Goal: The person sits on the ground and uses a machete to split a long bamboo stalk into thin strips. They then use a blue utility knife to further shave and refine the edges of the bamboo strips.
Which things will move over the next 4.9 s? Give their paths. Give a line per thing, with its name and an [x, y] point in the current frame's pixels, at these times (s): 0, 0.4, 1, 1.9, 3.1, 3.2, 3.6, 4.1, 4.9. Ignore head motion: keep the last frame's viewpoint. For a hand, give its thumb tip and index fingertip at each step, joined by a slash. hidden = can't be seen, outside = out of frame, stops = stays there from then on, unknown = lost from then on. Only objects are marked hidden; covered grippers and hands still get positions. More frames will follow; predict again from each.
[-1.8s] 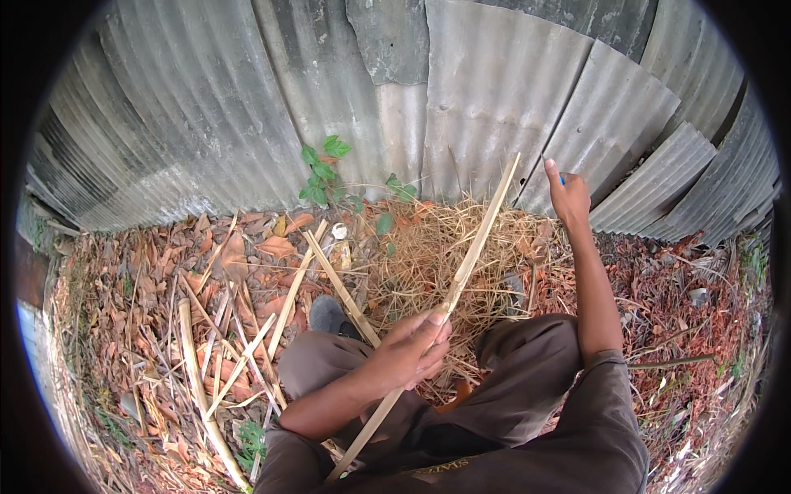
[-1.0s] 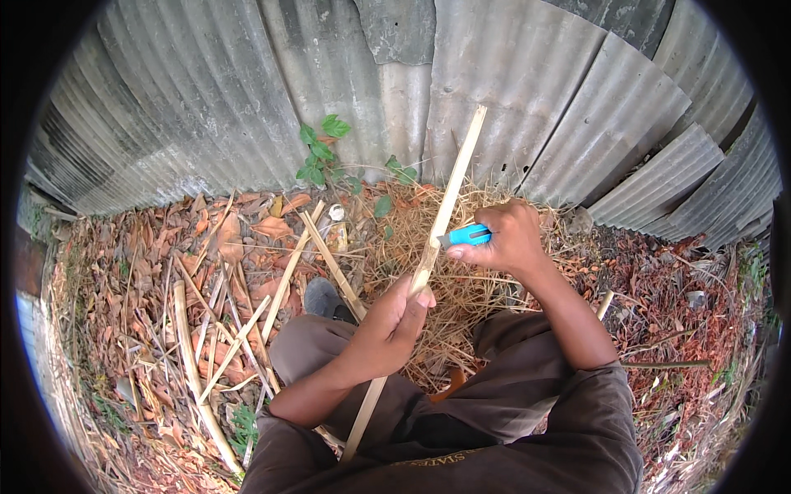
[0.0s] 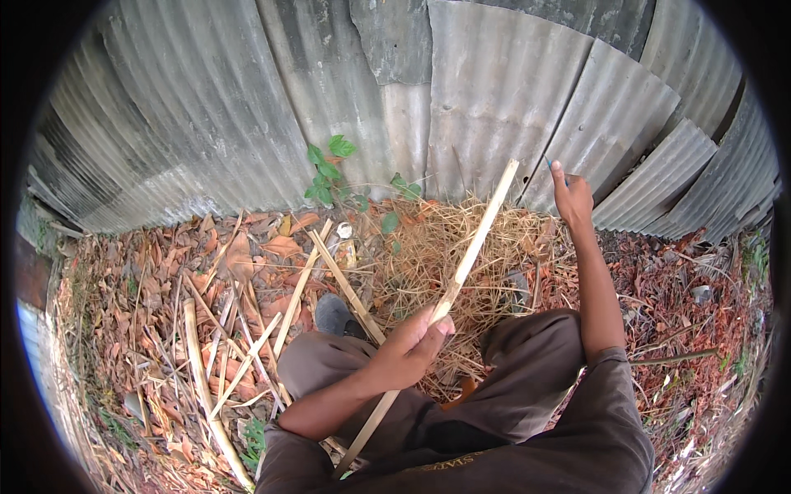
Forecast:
thin bamboo strip: [442, 309] [434, 288] [433, 289] [444, 299] [365, 273] [365, 265] [377, 244] [643, 266] outside
blue utility knife: [565, 179] [495, 219] [485, 214] [539, 175] [494, 228] [494, 229] [428, 323] [628, 362] hidden
left hand: [449, 327]/[452, 333] [435, 297]/[444, 314] [441, 303]/[443, 316] [445, 313]/[452, 329] [350, 198]/[371, 200] [349, 200]/[369, 202] [351, 192]/[375, 190] [340, 174]/[365, 186] [315, 316]/[303, 313]
right hand: [546, 161]/[556, 192] [468, 241]/[503, 234] [466, 226]/[501, 217] [533, 175]/[546, 201] [476, 230]/[499, 248] [475, 235]/[497, 251] [416, 334]/[436, 330] [611, 353]/[602, 361] [569, 479]/[560, 482]

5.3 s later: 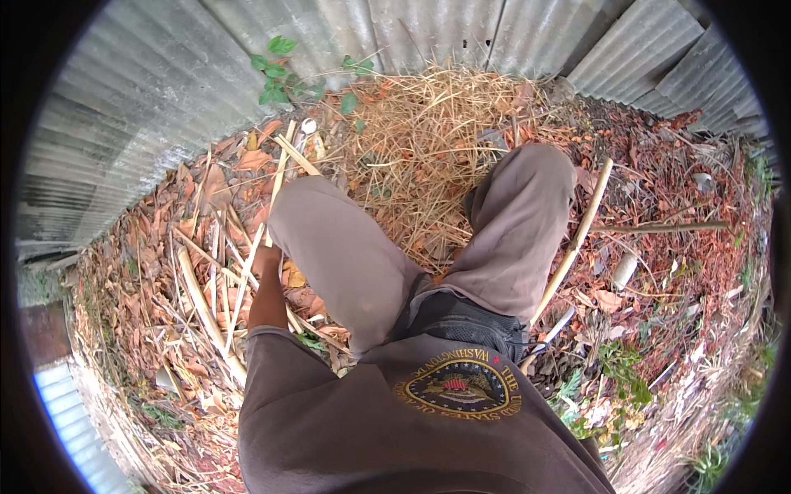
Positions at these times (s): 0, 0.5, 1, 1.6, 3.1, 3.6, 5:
blue utility knife: hidden hidden hidden hidden [450, 0] outside [551, 33]
wide split bamboo strip: [299, 158] [299, 158] [299, 158] [299, 158] outside [417, 42] [333, 51]
left hand: [280, 241]/[272, 248] [273, 234]/[266, 242] [283, 238]/[272, 238] [319, 189]/[316, 199] [371, 62]/[365, 49] [415, 116]/[416, 118] [324, 75]/[367, 77]
right hand: [534, 356]/[533, 361] [530, 353]/[531, 356] [556, 345]/[556, 345] [561, 335]/[562, 336] [408, 9]/[419, 1] outside/[433, 6] [526, 40]/[526, 43]

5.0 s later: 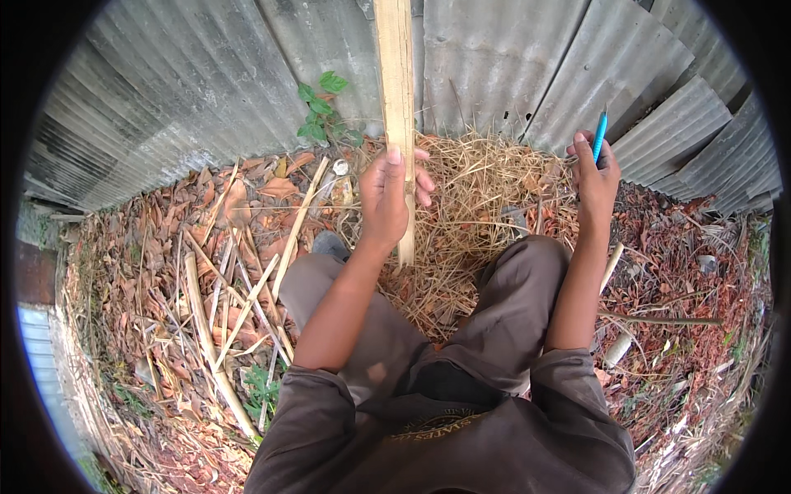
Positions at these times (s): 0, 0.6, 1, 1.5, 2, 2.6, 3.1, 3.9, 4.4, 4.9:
blue utility knife: [599, 136] [498, 332] [486, 347] hidden hidden hidden hidden hidden hidden hidden
wide split bamboo strip: [398, 123] [398, 130] [425, 125] [448, 170] [453, 174] [417, 189] [415, 189] [406, 210] [404, 221] [402, 222]
machete: hidden [543, 401] [543, 401] [543, 401] [539, 346] [493, 155] [441, 169] [438, 246] [439, 241] [441, 266]
left hand: [386, 150]/[424, 157] [375, 136]/[409, 140] [409, 128]/[421, 134] [434, 136]/[437, 143] [443, 142]/[434, 133] [415, 161]/[411, 154] [413, 166]/[406, 163] [412, 162]/[409, 140] [414, 151]/[399, 140] [408, 149]/[393, 137]
right hand: [576, 141]/[573, 141] [492, 343]/[497, 346] [517, 382]/[520, 385] [500, 420]/[504, 427] [535, 412]/[527, 421] [506, 277]/[508, 283] [444, 259]/[451, 269] [446, 304]/[455, 308] [460, 300]/[459, 290] [452, 300]/[455, 293]

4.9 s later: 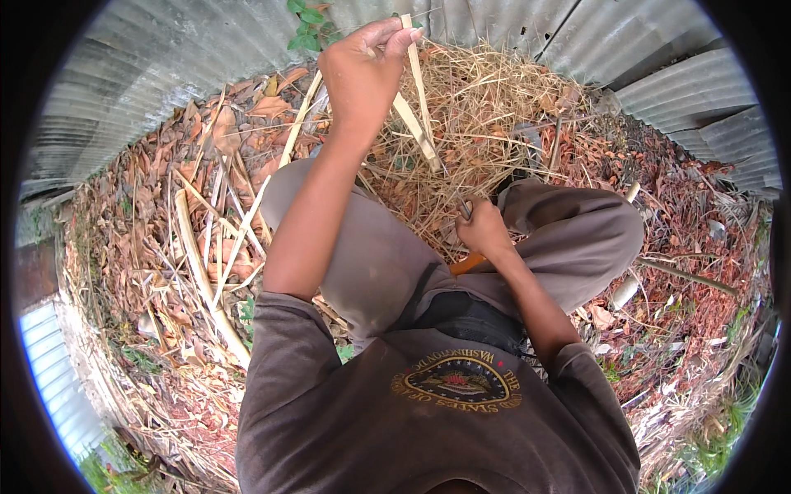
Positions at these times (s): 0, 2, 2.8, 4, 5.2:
machete: [450, 180] [446, 172] [443, 160] [467, 166] [447, 162]
left hand: [418, 37]/[398, 27] [399, 1]/outside outside [414, 8]/[405, 1] [452, 19]/[431, 5]
right hand: [462, 217]/[466, 210] [442, 211]/[450, 226] [443, 204]/[447, 209] [497, 203]/[500, 198] [448, 214]/[447, 219]

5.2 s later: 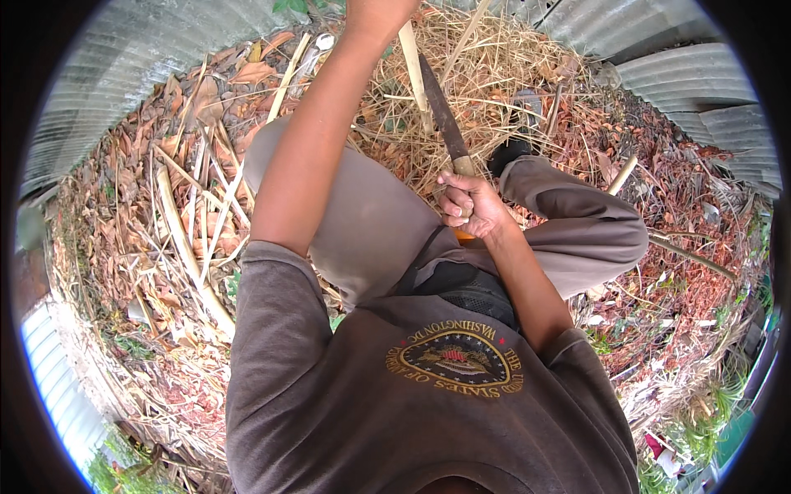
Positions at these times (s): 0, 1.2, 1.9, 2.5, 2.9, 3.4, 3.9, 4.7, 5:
wide split bamboo strip: [413, 64] [438, 60] [439, 50] [433, 56] [429, 56] [419, 53] [408, 55] [262, 23] [265, 5]
machete: [445, 121] [452, 137] [456, 119] [448, 152] [446, 129] [443, 157] [442, 113] [469, 64] [515, 19]
right hand: [447, 174]/[446, 180] [444, 191]/[447, 193] [455, 180]/[450, 183] [448, 180]/[451, 186] [443, 174]/[446, 176] [442, 190]/[442, 195] [449, 176]/[448, 175] [477, 150]/[480, 149] [459, 112]/[461, 110]

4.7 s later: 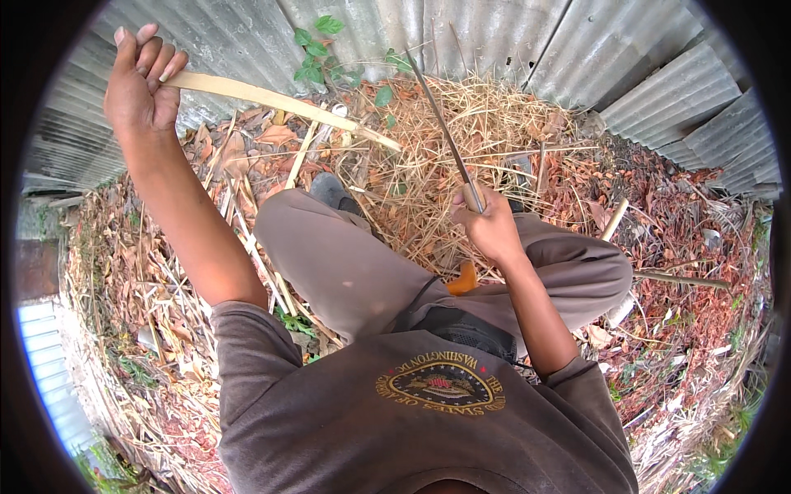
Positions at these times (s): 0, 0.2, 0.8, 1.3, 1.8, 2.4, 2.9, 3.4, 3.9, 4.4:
blue utility knife: hidden hidden hidden hidden [498, 299] [520, 307] [534, 366] [601, 216] [556, 47] [482, 47]
wide split bamboo strip: [284, 103] [286, 91] [212, 88] [311, 38] [377, 12] [384, 26] [375, 52] [374, 74] [387, 50] [391, 95]
machete: [445, 133] [471, 91] [619, 198] [532, 385] [542, 348] stops
left hand: [128, 32]/[158, 26] [110, 34]/[139, 29] unknown
right hand: [457, 207]/[460, 207] [436, 175]/[437, 173] [586, 279]/[590, 271] [531, 381]/[531, 383] [506, 321]/[514, 322] [508, 300]/[514, 308] [532, 340]/[540, 339] [584, 181]/[573, 168] outside/[510, 9] [437, 25]/[442, 33]

